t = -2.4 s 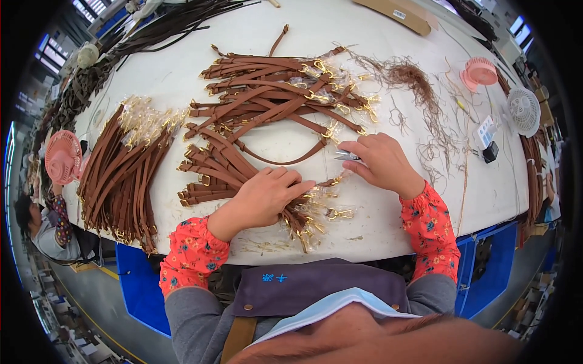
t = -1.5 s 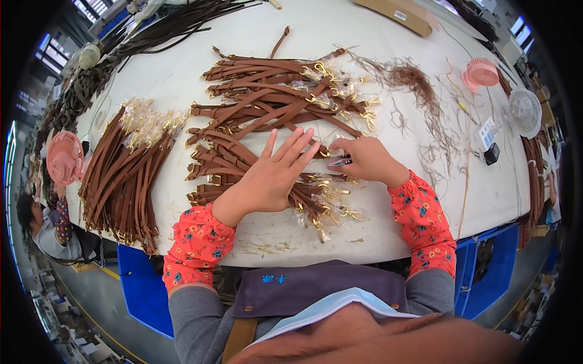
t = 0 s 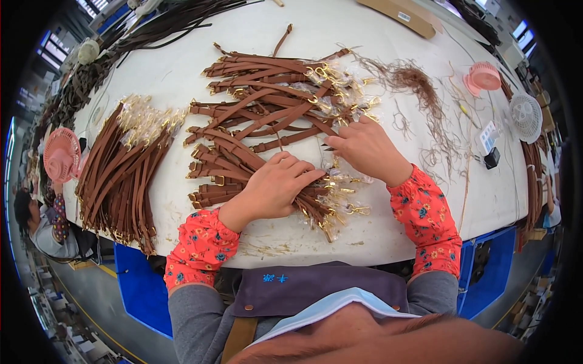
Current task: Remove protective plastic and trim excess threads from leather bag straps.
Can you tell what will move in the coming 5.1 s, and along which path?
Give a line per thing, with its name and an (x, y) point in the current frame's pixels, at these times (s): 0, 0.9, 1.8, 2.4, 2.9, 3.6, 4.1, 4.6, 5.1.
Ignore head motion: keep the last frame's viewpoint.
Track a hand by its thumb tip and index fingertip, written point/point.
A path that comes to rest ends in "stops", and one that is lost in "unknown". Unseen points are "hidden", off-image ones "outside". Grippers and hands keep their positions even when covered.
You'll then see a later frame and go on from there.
metal thread snips: (331, 148) (348, 164) (346, 145) (344, 133) (367, 121) (351, 113) (340, 108) (339, 108) (344, 104)
large bundle of brown leather straps: (264, 189) (264, 190) (268, 185) (265, 196) (177, 134) (246, 176) (270, 186) stops
small bunch of brown leather straps: hidden hidden hidden hidden hidden hidden (273, 54) (270, 54) (279, 36)
left hand: (290, 199)/(321, 171) (282, 200)/(316, 176) (293, 196)/(320, 171) (289, 205)/(311, 185) (195, 144)/(171, 109) (260, 180)/(281, 144) (286, 158)/(299, 119) (292, 73)/(284, 35) (281, 38)/(282, 25)
right hand: (340, 149)/(339, 147) (349, 165)/(346, 152) (347, 153)/(341, 147) (352, 134)/(342, 120) (368, 125)/(358, 106) (296, 96)/(284, 83) (346, 111)/(332, 96) (344, 108)/(333, 95) (348, 106)/(337, 88)

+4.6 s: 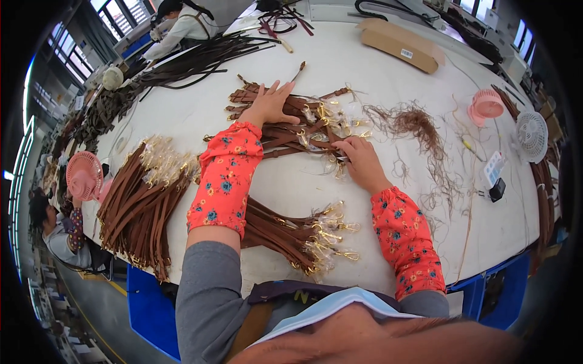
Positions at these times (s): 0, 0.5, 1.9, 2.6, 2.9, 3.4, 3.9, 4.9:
metal thread snips: (343, 157) (347, 152) (360, 174) (340, 168) (330, 165) (314, 178) (299, 188) (329, 185)
small bunch of brown leather straps: (278, 105) (283, 90) (267, 182) (271, 175) (267, 174) (265, 167) (265, 168) (262, 160)
left hand: (299, 122)/(291, 83) (287, 89)/(287, 77) (281, 183)/(294, 173) (300, 171)/(304, 162) (298, 170)/(302, 160) (286, 153)/(289, 146) (286, 154)/(290, 148) (287, 138)/(288, 132)
right hand: (347, 156)/(336, 144) (351, 154)/(339, 137) (362, 173)/(351, 158) (348, 161)/(342, 152) (330, 143)/(310, 149) (308, 162)/(292, 173) (293, 183)/(287, 183) (319, 167)/(312, 175)

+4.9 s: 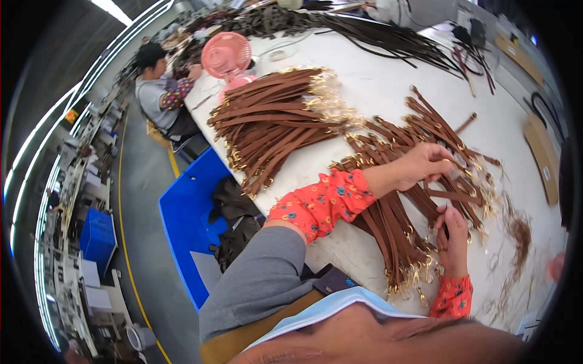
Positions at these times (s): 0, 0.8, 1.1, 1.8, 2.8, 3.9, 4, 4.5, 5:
metal thread snips: (445, 227) (454, 211) (459, 219) (467, 211) (442, 231) (487, 217) (485, 216) (476, 210) (465, 206)
small bunch of brown leather straps: (428, 168) (420, 183) (416, 194) (426, 198) (428, 181) (416, 184) (413, 194) (422, 175) (417, 202)
left hand: (451, 167)/(452, 162) (421, 195)/(446, 187) (421, 211)/(450, 200) (428, 218)/(447, 191) (425, 190)/(436, 175) (414, 192)/(434, 186) (406, 190)/(432, 190) (417, 171)/(443, 165) (416, 209)/(442, 209)
right hand: (450, 208)/(439, 209) (445, 210)/(449, 207) (449, 216)/(449, 213) (454, 211)/(454, 207) (445, 213)/(435, 220) (478, 214)/(481, 206) (466, 204)/(464, 192) (467, 202)/(468, 194) (459, 204)/(446, 199)

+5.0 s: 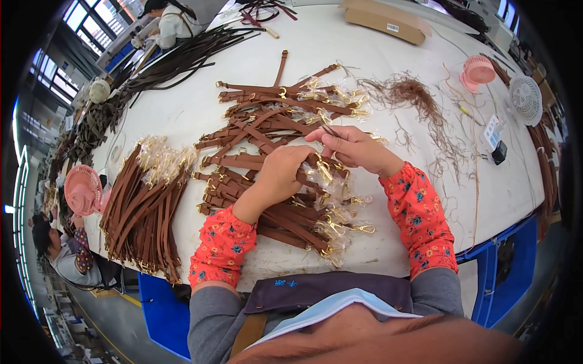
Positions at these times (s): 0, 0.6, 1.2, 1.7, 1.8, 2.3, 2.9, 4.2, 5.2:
metal thread snips: (332, 133) hidden hidden hidden hidden (329, 139) (354, 124) (317, 141) (334, 130)
small bunch of brown leather straps: (290, 168) (273, 142) (285, 125) (289, 132) (282, 133) (204, 153) (271, 164) (271, 163) (273, 171)
left hand: (296, 173)/(315, 153) (286, 131)/(292, 136) (281, 124)/(294, 130) (280, 126)/(278, 149) (273, 125)/(270, 148) (211, 138)/(198, 119) (283, 176)/(299, 159) (286, 164)/(302, 153) (288, 191)/(303, 173)
right hand: (322, 138)/(311, 143) (328, 129)/(317, 139) (322, 135)/(309, 137) (303, 148)/(303, 143) (303, 151)/(304, 147) (336, 148)/(331, 135) (343, 130)/(341, 124) (310, 147)/(305, 140) (328, 136)/(325, 120)

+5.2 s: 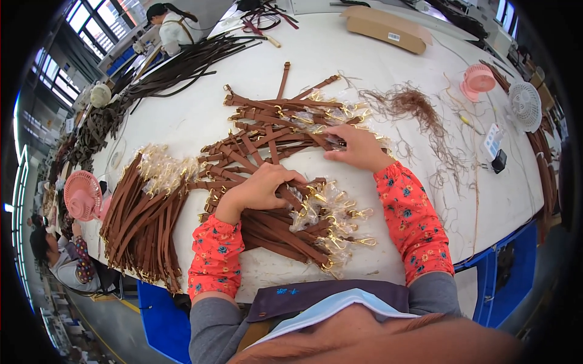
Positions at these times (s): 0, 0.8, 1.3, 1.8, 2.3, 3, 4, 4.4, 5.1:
metal thread snips: (334, 142) (347, 128) (336, 151) hidden hidden (333, 187) hidden hidden (345, 125)
small bunch of brown leather straps: (273, 185) (277, 197) (277, 197) (277, 197) (277, 197) (277, 197) hidden hidden hidden
left hand: (288, 203)/(303, 185) (289, 149)/(287, 136) (314, 169)/(317, 144) (313, 178)/(316, 169) (311, 173)/(311, 162) (291, 179)/(288, 166) (309, 191)/(306, 190) (309, 193)/(306, 192) (289, 257)/(301, 193)
right hand: (329, 148)/(325, 132) (337, 131)/(334, 122) (328, 162)/(321, 151) (327, 153)/(323, 142) (330, 149)/(328, 136) (333, 196)/(324, 182) (285, 150)/(283, 141) (296, 140)/(296, 128) (339, 129)/(347, 117)

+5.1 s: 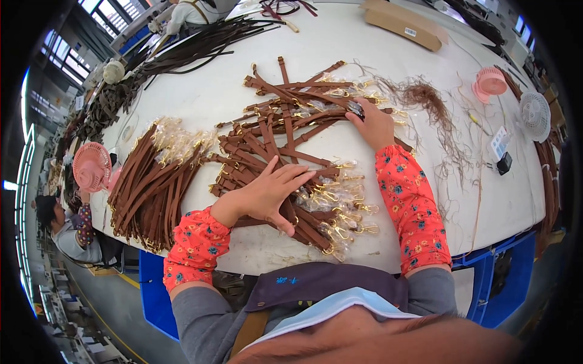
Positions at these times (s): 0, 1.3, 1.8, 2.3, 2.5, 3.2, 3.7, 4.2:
metal thread snips: (356, 110) (363, 149) (365, 144) (368, 146) (374, 149) (355, 205) stops
large bundle of brown leather straps: (287, 198) (294, 135) (298, 126) stops
left hand: (293, 232)/(309, 170) (284, 174)/(289, 146) (321, 160)/(324, 141) (328, 187)/(338, 180) (325, 186)/(334, 180) (337, 187)/(335, 185) (328, 183)/(337, 166) (315, 160)/(316, 156)
right hand: (350, 113)/(359, 102) (361, 152)/(355, 138) (360, 147)/(356, 130) (367, 148)/(360, 128) (364, 150)/(359, 132) (358, 203)/(348, 194) (359, 204)/(348, 197) (358, 206)/(348, 199)

